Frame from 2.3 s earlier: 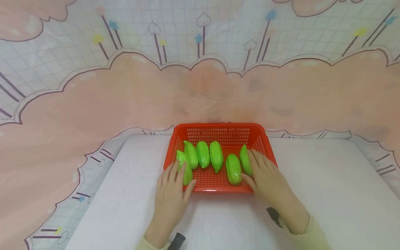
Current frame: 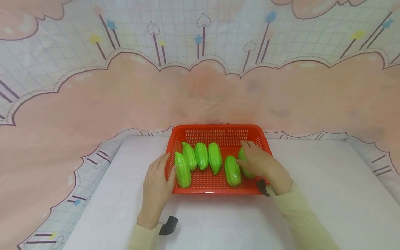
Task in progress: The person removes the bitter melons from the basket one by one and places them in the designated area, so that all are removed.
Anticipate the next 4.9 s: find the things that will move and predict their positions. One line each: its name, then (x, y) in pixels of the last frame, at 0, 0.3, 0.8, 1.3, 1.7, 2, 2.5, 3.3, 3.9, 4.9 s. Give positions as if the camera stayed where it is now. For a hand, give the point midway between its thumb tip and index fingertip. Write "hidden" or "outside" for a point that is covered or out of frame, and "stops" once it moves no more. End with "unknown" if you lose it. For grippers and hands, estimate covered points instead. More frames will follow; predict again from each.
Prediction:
green bitter melon: (245, 162) (245, 162) (245, 162) (245, 162) (246, 162) (246, 161) (246, 161) (247, 160) (245, 159) (246, 154)
right hand: (235, 151) (236, 149) (236, 150) (234, 153) (234, 159) (236, 164) (239, 163) (240, 162) (240, 160) (239, 152)

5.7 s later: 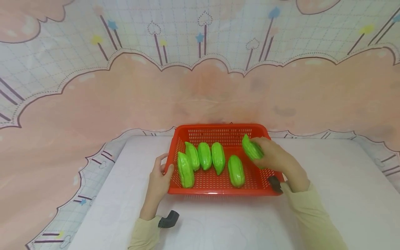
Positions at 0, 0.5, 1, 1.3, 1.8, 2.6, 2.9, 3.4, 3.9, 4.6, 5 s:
green bitter melon: (253, 151) (257, 149) (261, 147) (265, 145) (272, 144) (280, 144) (282, 145) (284, 148) (285, 151) (284, 154) (284, 155)
right hand: (249, 151) (252, 150) (255, 147) (259, 144) (266, 144) (273, 144) (276, 145) (279, 147) (280, 150) stops

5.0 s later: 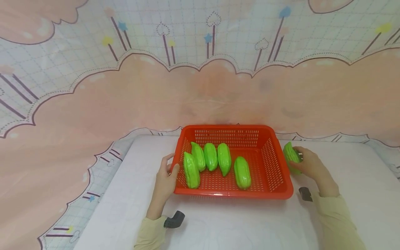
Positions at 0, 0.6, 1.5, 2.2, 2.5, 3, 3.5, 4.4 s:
right hand: (288, 156) (289, 155) (286, 152) (283, 149) (283, 148) (278, 146) (271, 145) (267, 144)

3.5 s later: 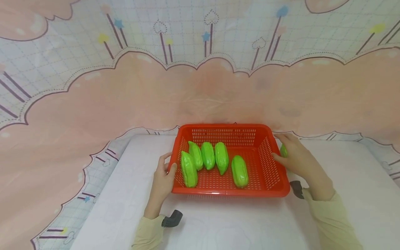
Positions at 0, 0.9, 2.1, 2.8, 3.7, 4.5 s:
right hand: (268, 144) (264, 142) (246, 146) (239, 149) (233, 156) (231, 164)

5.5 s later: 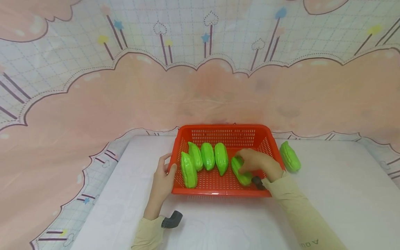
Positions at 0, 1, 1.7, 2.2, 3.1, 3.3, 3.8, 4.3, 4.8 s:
green bitter melon: (241, 171) (244, 169) (247, 166) (249, 163) (255, 161) (258, 159) (265, 156) (270, 153) (275, 150)
right hand: (233, 165) (235, 162) (238, 160) (241, 157) (248, 155) (251, 153) (257, 151) (262, 148) (268, 145)

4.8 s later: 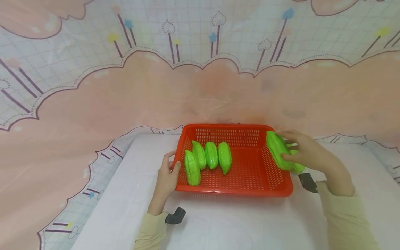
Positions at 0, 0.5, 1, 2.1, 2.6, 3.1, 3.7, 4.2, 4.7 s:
green bitter melon: (279, 151) (285, 150) (291, 152) (301, 153) (305, 155) (310, 157) (313, 158) stops
right hand: (272, 145) (278, 146) (283, 146) (294, 147) (298, 149) (303, 151) (306, 152) stops

